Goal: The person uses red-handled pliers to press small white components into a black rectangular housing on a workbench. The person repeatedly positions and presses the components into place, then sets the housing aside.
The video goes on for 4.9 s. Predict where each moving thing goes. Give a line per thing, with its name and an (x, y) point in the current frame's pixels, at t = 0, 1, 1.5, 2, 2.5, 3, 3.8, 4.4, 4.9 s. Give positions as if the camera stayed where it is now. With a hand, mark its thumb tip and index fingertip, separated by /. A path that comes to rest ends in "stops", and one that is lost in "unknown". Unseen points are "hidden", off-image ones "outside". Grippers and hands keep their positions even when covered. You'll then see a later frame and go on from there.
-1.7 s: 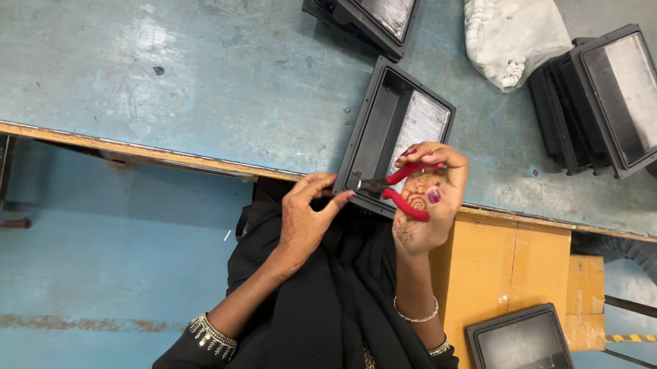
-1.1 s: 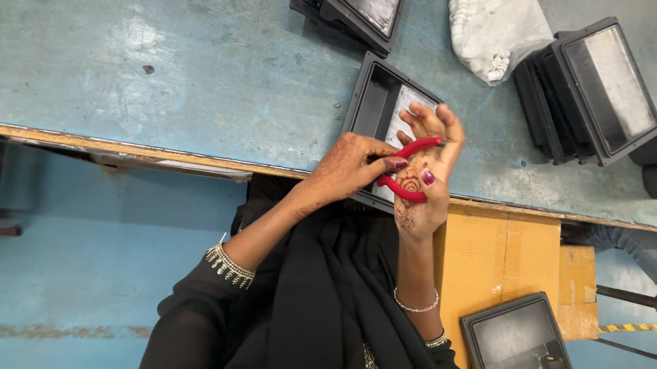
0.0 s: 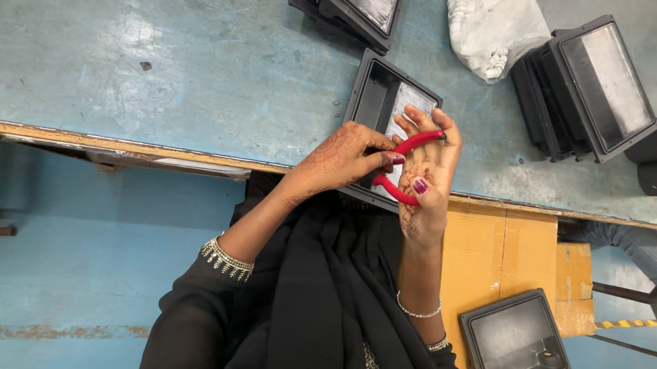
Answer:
red-handled pliers: (387, 167) (386, 167) (384, 167) (388, 165) (396, 163) (396, 166) (388, 168) (383, 161) (384, 150)
left hand: (396, 158)/(398, 154) (390, 157)/(393, 158) (393, 158)/(393, 158) (392, 158)/(390, 151) (394, 155)/(392, 147) (400, 156)/(397, 150) (336, 163)/(330, 156) (347, 178)/(336, 171) (345, 177)/(333, 174)
right hand: (417, 180)/(441, 110) (412, 185)/(428, 109) (412, 177)/(425, 109) (410, 181)/(420, 108) (419, 186)/(417, 110) (430, 183)/(430, 110) (441, 177)/(432, 127) (430, 176)/(431, 139) (436, 143)/(422, 117)

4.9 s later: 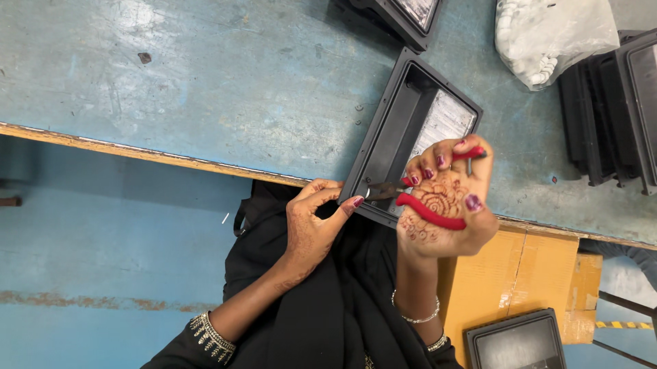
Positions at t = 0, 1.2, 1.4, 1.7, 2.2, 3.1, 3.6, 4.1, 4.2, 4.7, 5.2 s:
red-handled pliers: (409, 192) (406, 210) (404, 210) (410, 198) (426, 203) (423, 196) (416, 199) (411, 202) (410, 202) (405, 206) (404, 206)
left hand: (358, 201)/(345, 193) (361, 205)/(349, 194) (361, 203)/(348, 193) (362, 203)/(349, 195) (363, 185)/(356, 159) (427, 185)/(424, 178) (420, 189)/(418, 180) (416, 192)/(414, 186) (413, 190)/(412, 184) (351, 187)/(344, 175) (358, 201)/(346, 186)
right hand: (475, 199)/(459, 156) (468, 229)/(466, 155) (463, 229)/(459, 166) (474, 186)/(456, 167) (507, 190)/(483, 172) (489, 227)/(532, 132) (470, 234)/(510, 144) (463, 239)/(481, 163) (462, 237)/(477, 163) (475, 227)/(469, 157) (470, 245)/(468, 163)

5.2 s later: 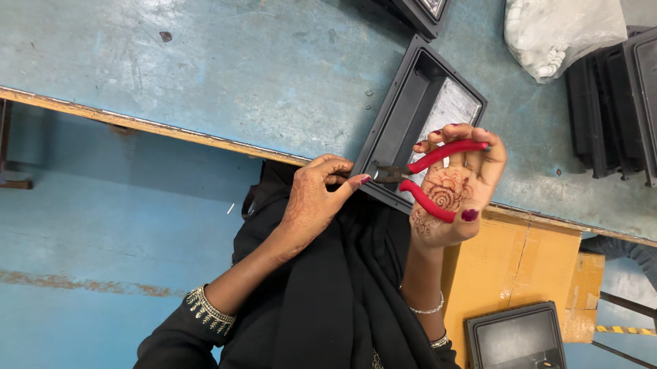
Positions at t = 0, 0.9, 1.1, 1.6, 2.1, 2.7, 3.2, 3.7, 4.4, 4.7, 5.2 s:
red-handled pliers: (412, 176) (412, 177) (414, 173) (419, 160) (416, 147) (415, 149) (409, 179) (419, 175) (515, 192) (495, 166) (499, 166)
black rectangular housing with silver panel: (421, 125) (420, 123) (419, 122) (419, 125) (418, 131) (418, 131) (417, 127) (421, 128) (427, 132) (432, 128) (435, 131)
left hand: (365, 179)/(354, 165) (369, 182)/(356, 176) (367, 181)/(354, 176) (368, 183)/(353, 176) (367, 184)/(352, 179) (365, 183)/(352, 177) (362, 180)/(352, 175) (366, 179)/(354, 174) (352, 175)/(356, 164) stops
right hand: (476, 210)/(476, 136) (475, 191)/(472, 139) (480, 179)/(472, 129) (496, 139)/(468, 108) (490, 104)/(457, 86) (493, 111)/(461, 82) (466, 199)/(470, 137) (491, 174)/(471, 160) (568, 217)/(556, 213) (538, 179)/(547, 180) (450, 190)/(459, 182)

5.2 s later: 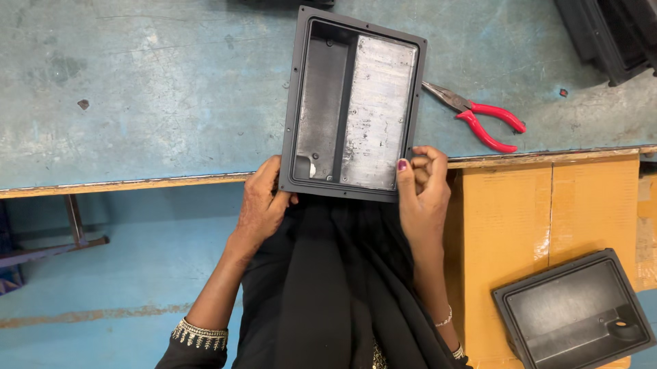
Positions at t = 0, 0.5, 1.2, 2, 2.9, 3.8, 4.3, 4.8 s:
black rectangular housing with silver panel: (353, 106) (358, 110) (353, 115) (352, 113) (350, 114) (351, 118) (359, 114) (325, 98)
left hand: (290, 178)/(295, 169) (283, 177)/(301, 170) (290, 183)/(296, 170) (294, 183)/(295, 169) (294, 187)/(295, 171) (287, 108)/(273, 83) (311, 145)/(302, 106) (312, 170)/(297, 146)
right hand: (403, 163)/(417, 149) (398, 167)/(408, 161) (397, 164)/(414, 156) (397, 160)/(413, 153) (398, 161)/(412, 153) (367, 209)/(371, 186) (393, 207)/(392, 179) (390, 199)/(386, 184)

